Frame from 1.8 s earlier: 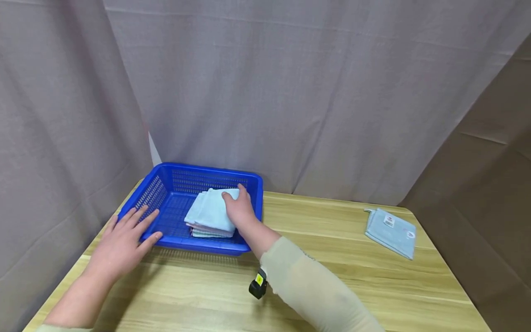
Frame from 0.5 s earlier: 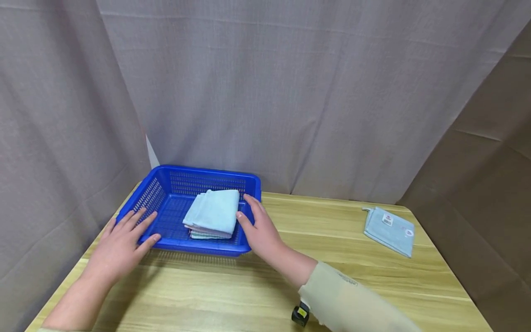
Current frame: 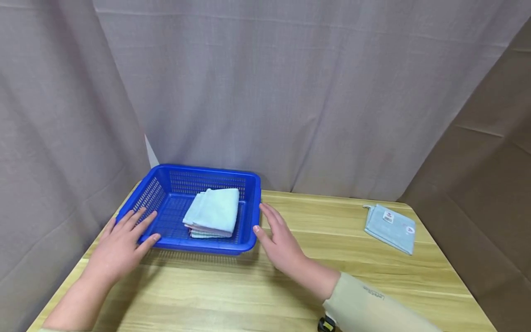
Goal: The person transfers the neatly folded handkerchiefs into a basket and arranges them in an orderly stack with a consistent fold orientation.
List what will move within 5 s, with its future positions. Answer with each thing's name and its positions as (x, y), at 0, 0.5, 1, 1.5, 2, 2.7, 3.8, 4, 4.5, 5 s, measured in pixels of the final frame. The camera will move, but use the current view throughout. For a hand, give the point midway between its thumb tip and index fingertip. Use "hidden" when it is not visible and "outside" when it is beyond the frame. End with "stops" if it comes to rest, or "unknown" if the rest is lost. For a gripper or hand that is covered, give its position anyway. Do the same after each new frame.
right hand: (266, 213) (286, 232) (304, 249) (313, 254) (327, 246) (351, 231) (384, 226) (388, 227) (400, 227) (414, 225)

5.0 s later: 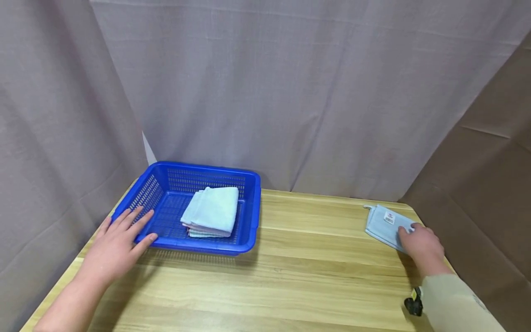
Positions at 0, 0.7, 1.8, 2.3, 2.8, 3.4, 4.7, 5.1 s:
light blue folded handkerchief with labels and loop: (392, 228) (392, 228) hidden hidden hidden (391, 224) (378, 225) (367, 226)
right hand: (416, 226) (418, 237) unknown

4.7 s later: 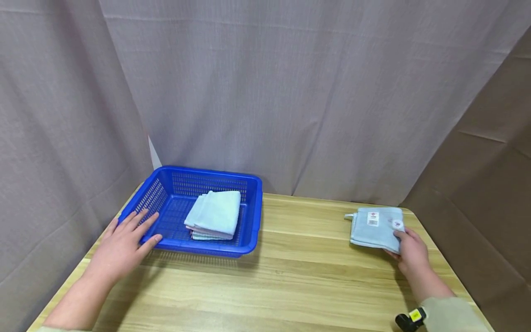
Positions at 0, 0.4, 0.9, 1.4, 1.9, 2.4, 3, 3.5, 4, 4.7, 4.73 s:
light blue folded handkerchief with labels and loop: (377, 228) (366, 229) (351, 228) (345, 228) (336, 226) (328, 225) (324, 223) (322, 221) (319, 217) (308, 212) (307, 212)
right hand: (405, 228) (394, 227) (379, 226) (373, 225) (363, 222) (354, 220) (351, 218) (349, 217) (347, 213) (335, 210) (335, 209)

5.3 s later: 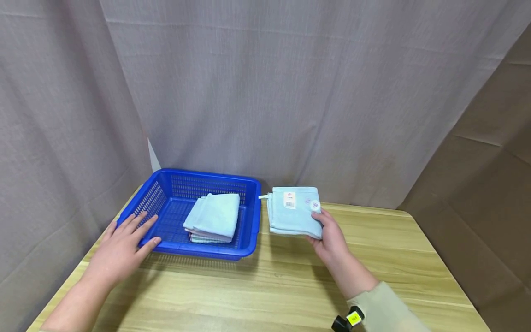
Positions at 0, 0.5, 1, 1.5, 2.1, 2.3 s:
light blue folded handkerchief with labels and loop: (295, 211) (284, 208) (271, 206) (259, 204) (245, 201) (240, 202)
right hand: (321, 208) (312, 205) (297, 203) (287, 202) (272, 200) (268, 200)

